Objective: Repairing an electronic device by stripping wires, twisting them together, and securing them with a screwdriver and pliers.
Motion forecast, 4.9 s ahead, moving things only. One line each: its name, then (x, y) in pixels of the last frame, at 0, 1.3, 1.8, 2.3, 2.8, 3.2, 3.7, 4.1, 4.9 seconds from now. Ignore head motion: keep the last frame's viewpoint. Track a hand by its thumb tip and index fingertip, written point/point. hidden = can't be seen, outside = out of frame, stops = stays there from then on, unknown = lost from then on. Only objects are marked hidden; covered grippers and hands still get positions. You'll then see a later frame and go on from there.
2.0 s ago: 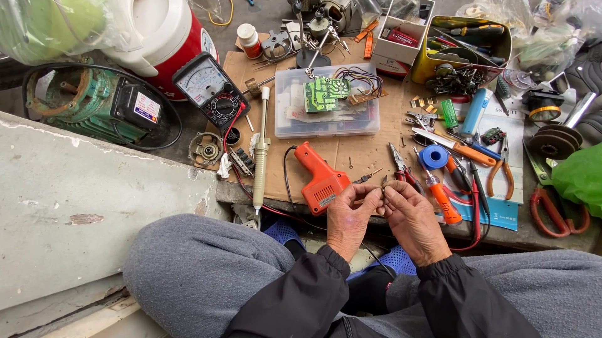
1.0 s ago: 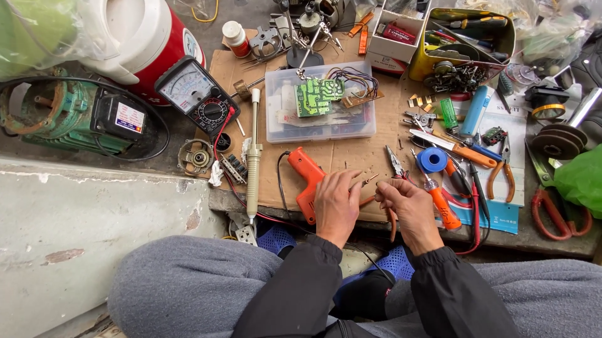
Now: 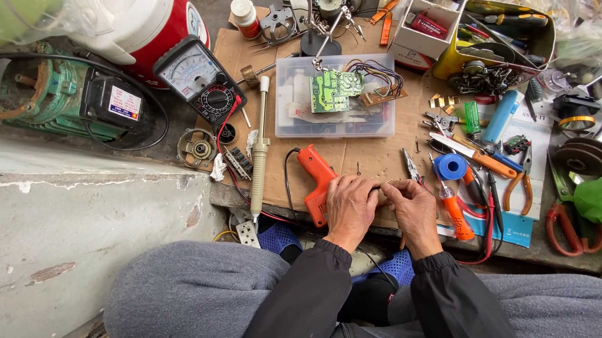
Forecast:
right hand: (382, 185)/(386, 187) (387, 183)/(390, 184) (384, 186)/(386, 186) (382, 185)/(385, 186) (383, 186)/(385, 186) (384, 187)/(385, 185) (427, 188)/(425, 185) (451, 214)/(465, 207) (458, 229)/(466, 216)

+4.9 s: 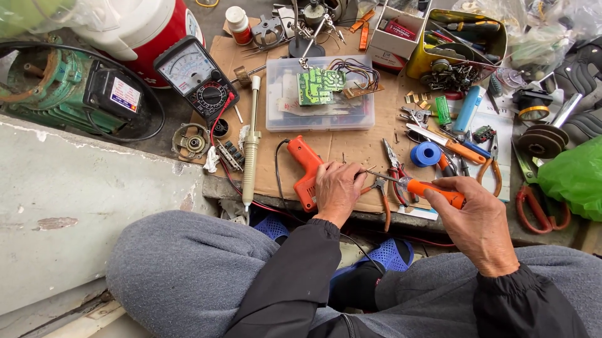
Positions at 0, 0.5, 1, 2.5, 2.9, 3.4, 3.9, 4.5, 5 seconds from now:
orange soldering gun: (309, 176) (309, 175) (309, 175) (311, 171) (310, 171) (302, 164) (349, 185) (321, 165) (314, 157)
orange-handled screwdriver: (420, 189) (415, 185) (388, 156) (311, 170) (316, 170) (386, 183) (555, 260) (393, 210) (310, 173)
left hand: (364, 173)/(361, 173) (364, 172)/(361, 173) (362, 175)/(360, 173) (360, 178)/(362, 170) (359, 177)/(362, 169) (349, 175)/(342, 174) (356, 151)/(344, 153) (352, 155)/(347, 133) (352, 152)/(351, 133)
right hand: (428, 197)/(435, 186) (425, 194)/(431, 183) (399, 148)/(412, 149) (375, 155)/(379, 142) (375, 158)/(390, 147) (383, 166)/(386, 158) (407, 210)/(409, 176) (393, 223)/(401, 185) (400, 200)/(388, 202)

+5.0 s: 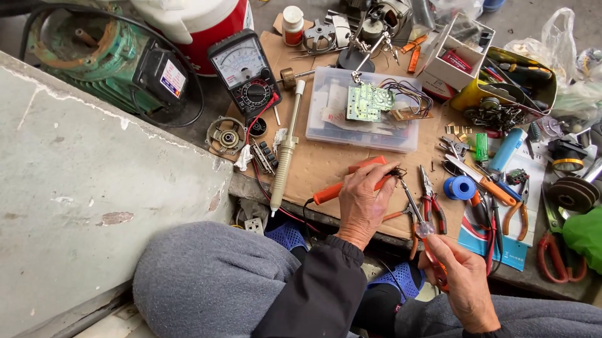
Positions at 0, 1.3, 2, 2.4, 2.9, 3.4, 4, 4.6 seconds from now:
orange soldering gun: (353, 180) (360, 188) (370, 190) (370, 188) (373, 187) (371, 188) (352, 179) (365, 172)
orange-handled screwdriver: (427, 237) (420, 218) (422, 223) (419, 221) (420, 221) (422, 224) (450, 191) (456, 186)
left hand: (394, 183)/(396, 163) (381, 172)/(380, 155) (382, 174)/(382, 161) (378, 170)/(377, 158) (380, 169)/(379, 157) (381, 164)/(378, 157) (406, 143)/(401, 136) (418, 145)/(411, 148)
right hand: (434, 238)/(419, 237) (412, 228)/(425, 222) (416, 228)/(413, 236) (414, 232)/(425, 219) (416, 228)/(422, 226) (421, 214)/(419, 240) (445, 200)/(458, 184) (447, 192)/(452, 192)

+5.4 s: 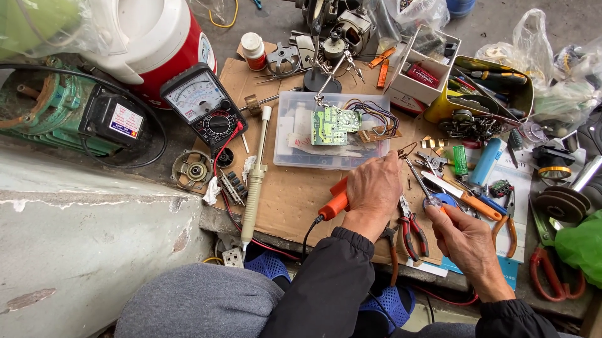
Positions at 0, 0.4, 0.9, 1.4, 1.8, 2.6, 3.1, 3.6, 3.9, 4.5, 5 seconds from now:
orange soldering gun: (340, 195) (337, 200) (318, 214) (324, 215) (346, 203) (342, 205) (344, 205) (344, 205) (345, 206) (339, 210) (337, 211)
orange-handled screwdriver: (435, 207) (438, 209) (423, 224) (420, 228) (431, 228) (404, 231) (399, 231) (398, 242) (395, 237) (406, 236) (402, 238)
left hand: (398, 162)/(390, 168) (394, 165)/(387, 172) (376, 177)/(375, 166) (372, 181)/(370, 169) (364, 177)/(358, 166) (357, 183)/(354, 171) (354, 182)/(355, 169) (353, 182)/(354, 169) (355, 184)/(357, 169) (364, 185)/(363, 163) (360, 185)/(358, 164)
right hand: (431, 210)/(429, 228) (432, 219)/(439, 212) (416, 233)/(435, 212) (411, 237)/(428, 217) (425, 239)/(435, 234) (404, 238)/(393, 247) (396, 237)/(385, 242) (399, 235)/(383, 236) (388, 247)/(388, 237) (399, 251)/(411, 229) (396, 252)/(411, 230)

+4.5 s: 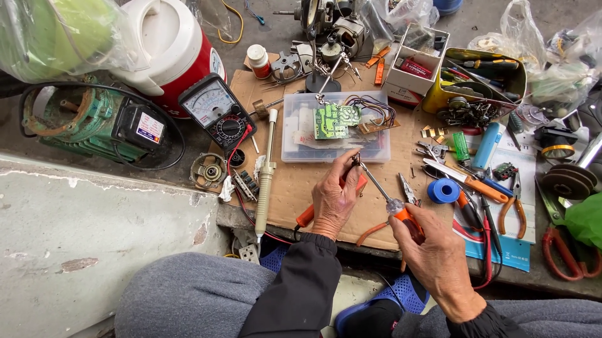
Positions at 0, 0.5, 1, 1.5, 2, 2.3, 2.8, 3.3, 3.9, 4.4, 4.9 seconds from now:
orange soldering gun: (339, 194) (337, 195) (337, 195) (342, 193) (337, 195) (336, 195) (336, 196) (335, 196) (333, 195) (341, 191) (371, 234)
orange-handled screwdriver: (401, 213) (395, 214) (393, 212) (393, 213) (378, 221) (376, 224) (374, 228) (373, 229) (383, 218) (464, 220) (502, 226)
left hand: (360, 170)/(356, 150) (356, 170)/(353, 152) (354, 171)/(353, 152) (340, 168)/(357, 156) (336, 158)/(355, 168) (336, 157)/(355, 169) (336, 159)/(354, 170) (335, 160)/(354, 170) (344, 169)/(352, 158) (351, 169)/(348, 165) (358, 189)/(372, 174)
right hand: (395, 227)/(405, 206) (393, 228)/(405, 208) (391, 228)/(402, 206) (390, 226)/(405, 207) (375, 226)/(387, 218) (374, 228)/(386, 224) (374, 229)/(382, 232) (373, 227)/(378, 240) (378, 224)/(384, 229) (464, 232)/(471, 227) (487, 221)/(504, 206)

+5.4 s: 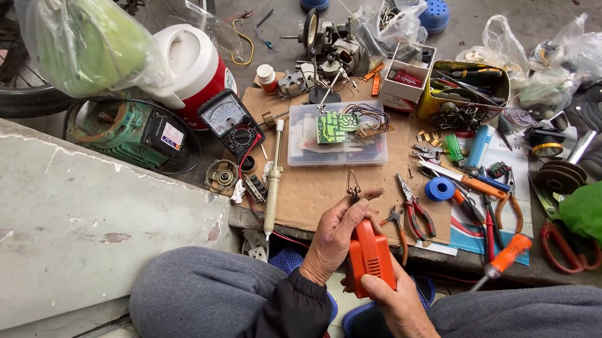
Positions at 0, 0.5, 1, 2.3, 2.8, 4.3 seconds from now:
orange soldering gun: (370, 258) (362, 232) (328, 251) (340, 261) (342, 264) (342, 248)
red-handled needle-nose pliers: (411, 203) (411, 203) (408, 198) (405, 222) (409, 225) (435, 209)
left hand: (362, 205)/(381, 194) (385, 248)/(372, 220) (340, 281)/(314, 223) (345, 289)/(328, 230) (348, 293)/(335, 231) (365, 283)/(321, 226)
right hand: (368, 278)/(362, 252) (355, 261)/(370, 227) (405, 207)/(417, 201) (406, 238)/(406, 244) (406, 241)/(404, 234) (428, 230)/(423, 236)

